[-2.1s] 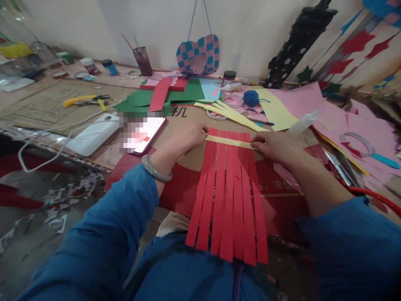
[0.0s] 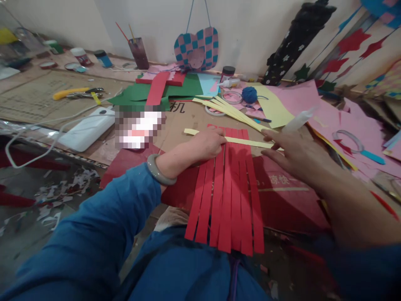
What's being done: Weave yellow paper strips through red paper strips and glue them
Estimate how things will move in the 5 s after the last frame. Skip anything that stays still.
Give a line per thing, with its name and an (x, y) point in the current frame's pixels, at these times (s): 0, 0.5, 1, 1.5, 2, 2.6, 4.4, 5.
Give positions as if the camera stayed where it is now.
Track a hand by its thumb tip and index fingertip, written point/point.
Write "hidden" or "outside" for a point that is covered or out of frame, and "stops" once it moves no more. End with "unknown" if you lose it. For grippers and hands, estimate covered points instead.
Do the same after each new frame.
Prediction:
yellow paper strip: (232, 140) (233, 141) (233, 140) (233, 140) (226, 140) (219, 138) stops
left hand: (219, 143)/(223, 146) (219, 144)/(223, 146) (219, 144)/(223, 146) (219, 144)/(223, 146) (217, 141)/(224, 143) (188, 134)/(188, 135) (206, 131)/(204, 132) (205, 129)/(206, 128)
right hand: (263, 149)/(257, 136) (254, 187)/(247, 178) (252, 180)/(247, 169) (246, 150)/(239, 149) (228, 139)/(225, 142) (228, 141)/(227, 147) (223, 137)/(227, 143) (224, 137)/(227, 143)

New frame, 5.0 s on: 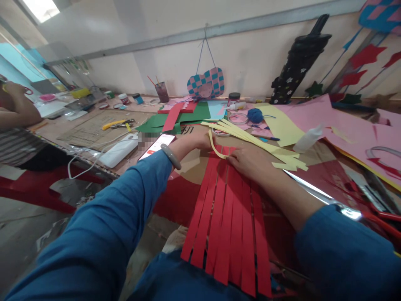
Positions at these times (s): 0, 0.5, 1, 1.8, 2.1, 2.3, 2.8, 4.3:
left hand: (210, 149)/(210, 148) (209, 150)/(210, 147) (206, 148)/(208, 148) (206, 146)/(211, 140) (208, 147)/(213, 143) (209, 146)/(215, 141) (208, 162)/(213, 161) (212, 166)/(216, 163)
right hand: (228, 155)/(234, 162) (228, 156)/(234, 163) (228, 156)/(234, 161) (228, 156)/(234, 161) (228, 156)/(234, 161) (229, 156)/(234, 161) (229, 158)/(234, 161) (230, 163)/(233, 163)

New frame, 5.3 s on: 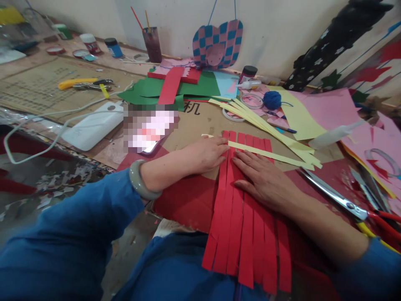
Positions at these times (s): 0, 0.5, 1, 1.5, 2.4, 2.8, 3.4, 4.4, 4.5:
yellow paper strip: (254, 150) (237, 145) (236, 145) (233, 144) (236, 145) (236, 145) (256, 151) stops
right hand: (232, 181)/(229, 160) (238, 146)/(228, 141) (235, 137)/(224, 131) (237, 137)/(225, 135) (245, 151)/(235, 147) (245, 151)/(236, 147) (247, 204)/(240, 191) outside/(238, 292) outside/(243, 279)

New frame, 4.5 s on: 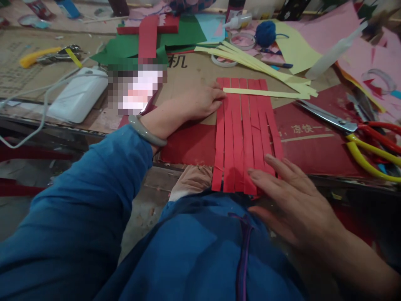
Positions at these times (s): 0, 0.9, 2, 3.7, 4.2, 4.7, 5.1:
red paper strip: (237, 140) (247, 137) (246, 145) hidden hidden (295, 68) (229, 131)
red paper strip: (247, 141) (247, 141) (240, 144) (245, 146) stops
right hand: (255, 207)/(249, 187) (250, 181)/(237, 174) (272, 176)/(257, 163) unknown

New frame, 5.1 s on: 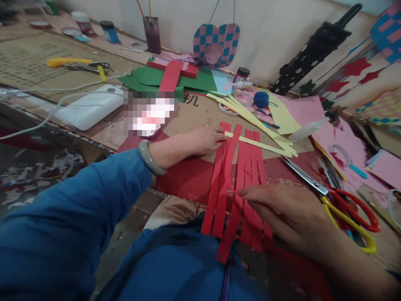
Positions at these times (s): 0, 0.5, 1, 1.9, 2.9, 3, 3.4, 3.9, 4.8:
yellow paper strip: (248, 141) (240, 138) (229, 135) (229, 134) (246, 140) (247, 140) (244, 139) stops
red paper strip: (239, 188) (239, 188) (240, 194) (240, 193) (240, 196) (240, 197) (239, 191) stops
right hand: (253, 199)/(237, 199) (236, 153)/(235, 145) (233, 148)/(229, 142) (237, 146)/(231, 139) (244, 169)/(238, 158) (243, 167)/(238, 156) (243, 161)/(237, 151) (244, 162)/(240, 152) (235, 162)/(230, 152)

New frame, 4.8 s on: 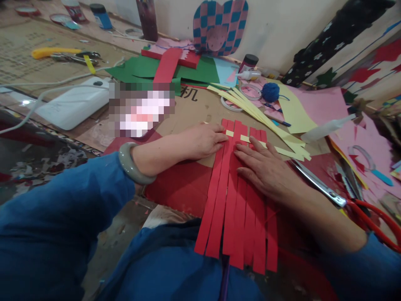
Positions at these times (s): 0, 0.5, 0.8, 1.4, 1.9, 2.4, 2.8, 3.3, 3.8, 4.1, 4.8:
yellow paper strip: (247, 139) (247, 139) (247, 139) (251, 140) (254, 136) (255, 136) (244, 134) (248, 133) (256, 135) stops
left hand: (223, 144)/(227, 142) (223, 144)/(227, 141) (223, 144)/(226, 141) (224, 150)/(227, 141) (224, 145)/(227, 136) (224, 144)/(227, 135) (226, 143)/(227, 136) (229, 140)/(231, 131) (241, 146)/(241, 135) (240, 147)/(239, 138) (239, 149)/(237, 141)
right hand: (237, 166)/(232, 154) (237, 167)/(231, 156) (237, 167)/(231, 157) (238, 174)/(236, 153) (236, 169)/(235, 148) (239, 166)/(235, 147) (239, 155)/(236, 139) (247, 150)/(243, 135) (245, 155)/(241, 141) (241, 158)/(236, 145) (240, 157)/(237, 144)

